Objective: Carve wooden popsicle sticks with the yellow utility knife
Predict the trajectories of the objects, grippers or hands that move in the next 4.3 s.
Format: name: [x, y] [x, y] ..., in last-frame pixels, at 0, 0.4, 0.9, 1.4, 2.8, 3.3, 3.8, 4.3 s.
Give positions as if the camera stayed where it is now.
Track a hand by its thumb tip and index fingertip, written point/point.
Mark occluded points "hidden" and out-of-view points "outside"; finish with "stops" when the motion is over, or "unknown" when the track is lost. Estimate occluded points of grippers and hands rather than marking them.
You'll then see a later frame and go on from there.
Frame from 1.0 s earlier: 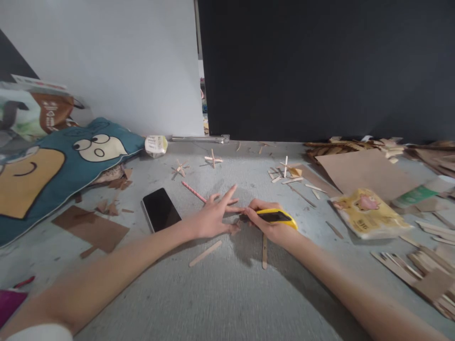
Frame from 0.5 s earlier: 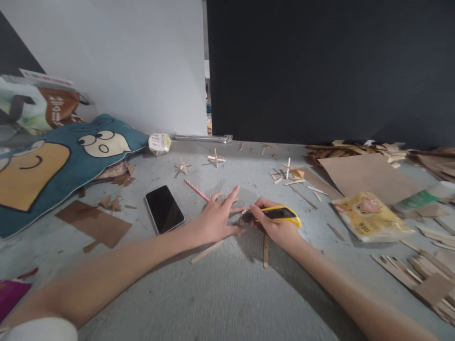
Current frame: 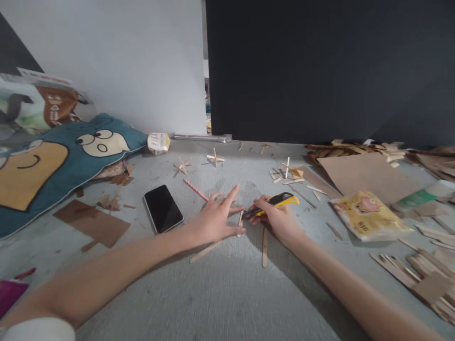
yellow utility knife: [272, 205] [276, 211] [276, 217] [271, 204] [273, 216] [273, 229] [273, 221] [271, 208]
left hand: [248, 233]/[240, 183] [246, 234]/[241, 184] [246, 234]/[240, 185] [247, 234]/[239, 185] [245, 237]/[239, 188] [243, 233]/[242, 211] [244, 240]/[239, 207] [245, 242]/[239, 204]
right hand: [249, 201]/[257, 209] [254, 202]/[257, 215] [251, 206]/[253, 220] [249, 199]/[257, 211] [247, 206]/[254, 222] [247, 214]/[253, 230] [247, 209]/[253, 224] [248, 203]/[256, 216]

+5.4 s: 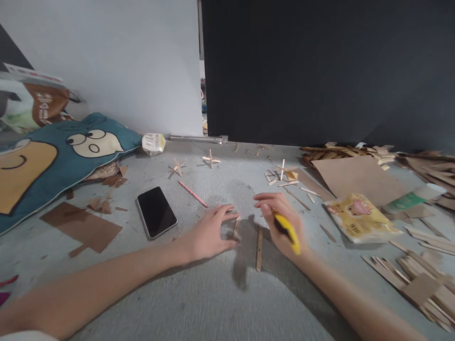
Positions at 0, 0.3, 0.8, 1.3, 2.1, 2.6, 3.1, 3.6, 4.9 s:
yellow utility knife: [284, 229] [253, 236] [252, 228] [259, 226] [268, 227] [291, 238] [273, 252] [268, 250] [260, 250]
short wooden popsicle stick: [236, 229] [236, 229] [237, 221] [239, 220] [243, 211] [230, 207] [230, 209] stops
left hand: [240, 245]/[237, 208] [237, 244]/[235, 206] [231, 219]/[230, 228] [232, 217]/[229, 229] [240, 223]/[239, 226] [238, 219]/[234, 208] [240, 224]/[234, 210] [238, 223]/[236, 212] [232, 219]/[236, 211]
right hand: [262, 207]/[253, 212] [247, 221]/[236, 219] [262, 227]/[246, 224] [246, 218]/[246, 224] [245, 210]/[243, 208] [285, 222]/[261, 205] [252, 230]/[243, 222] [247, 229]/[236, 224] [243, 228]/[236, 225]

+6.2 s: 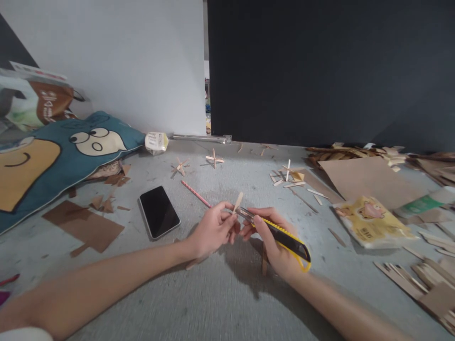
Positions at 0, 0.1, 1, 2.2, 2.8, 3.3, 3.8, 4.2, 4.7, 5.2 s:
yellow utility knife: [279, 235] [279, 234] [278, 225] [275, 241] [278, 245] [275, 247] [271, 248] [265, 247] [280, 246] [274, 246]
right hand: [256, 216]/[248, 214] [255, 216]/[248, 215] [255, 211]/[248, 209] [250, 221]/[246, 217] [252, 220]/[249, 217] [251, 220]/[249, 218] [246, 224]/[244, 221] [244, 225]/[240, 224] [252, 222]/[249, 216] [250, 224]/[245, 220]

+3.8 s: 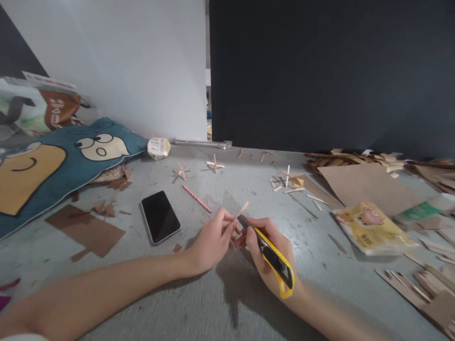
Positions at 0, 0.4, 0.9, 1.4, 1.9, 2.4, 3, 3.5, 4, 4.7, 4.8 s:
yellow utility knife: [272, 254] [266, 253] [280, 252] [275, 252] [276, 249] [280, 232] [279, 230] [281, 232] [273, 236] [282, 249] [279, 250]
short wooden popsicle stick: [240, 212] [241, 212] [236, 209] [237, 210] [239, 210] [240, 211] [239, 208] [241, 208] [241, 223] [226, 210] [226, 210]
left hand: [240, 221]/[233, 226] [243, 221]/[239, 221] [243, 217]/[239, 221] [244, 218]/[236, 221] [245, 219]/[239, 222] [245, 218]/[239, 220] [242, 214]/[236, 217] [242, 216]/[240, 220] [247, 220]/[243, 227] [233, 210]/[235, 214] [236, 213]/[237, 213]
right hand: [247, 229]/[245, 226] [245, 231]/[241, 229] [253, 227]/[249, 221] [251, 230]/[246, 225] [250, 226]/[248, 225] [254, 216]/[251, 218] [255, 215]/[250, 215] [258, 216]/[253, 216] [257, 219]/[252, 219] [263, 229]/[252, 216] [261, 232]/[253, 217]

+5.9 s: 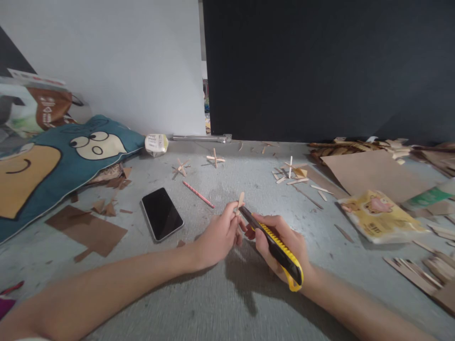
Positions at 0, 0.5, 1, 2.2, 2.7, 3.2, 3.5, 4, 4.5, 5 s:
yellow utility knife: [275, 246] [268, 250] [265, 253] [259, 253] [265, 255] [272, 252] [270, 253] [269, 239] [276, 241] [274, 242]
left hand: [242, 216]/[246, 208] [240, 214]/[248, 210] [249, 226]/[250, 210] [246, 229]/[247, 212] [245, 218]/[248, 210] [250, 217]/[247, 211] [248, 214]/[244, 215] [247, 211]/[243, 206] [244, 205]/[235, 208] [245, 208]/[236, 209]
right hand: [259, 229]/[255, 221] [254, 234]/[248, 227] [251, 237]/[244, 233] [246, 240]/[239, 235] [250, 238]/[245, 238] [255, 238]/[245, 231] [258, 241]/[245, 233] [257, 229]/[248, 228] [259, 223]/[252, 215] [259, 227]/[253, 219]

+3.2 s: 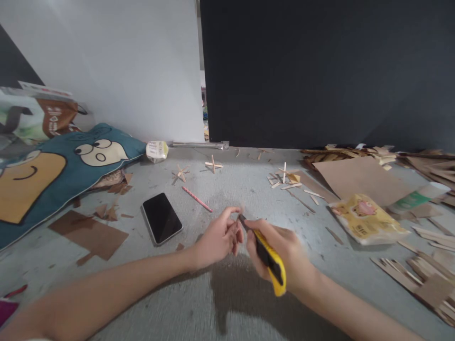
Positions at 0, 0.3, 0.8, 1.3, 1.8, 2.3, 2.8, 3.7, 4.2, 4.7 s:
yellow utility knife: [266, 253] [264, 254] [263, 240] [270, 243] [269, 244] [267, 249] [265, 251] [262, 249] stops
short wooden popsicle stick: [240, 212] [240, 212] [237, 206] [232, 205] [234, 205] stops
left hand: [246, 220]/[244, 215] [244, 217]/[241, 218] [243, 215]/[240, 211] [240, 209]/[233, 212] [241, 212]/[234, 213] [241, 215]/[236, 214] [238, 218]/[240, 213] [239, 218]/[242, 213] [241, 216]/[236, 215] [241, 215]/[235, 216]
right hand: [251, 240]/[241, 233] [253, 243]/[241, 235] [252, 231]/[244, 230] [254, 225]/[248, 218] [255, 230]/[249, 222] [254, 234]/[247, 225] [250, 235]/[246, 228] [247, 235]/[244, 228] stops

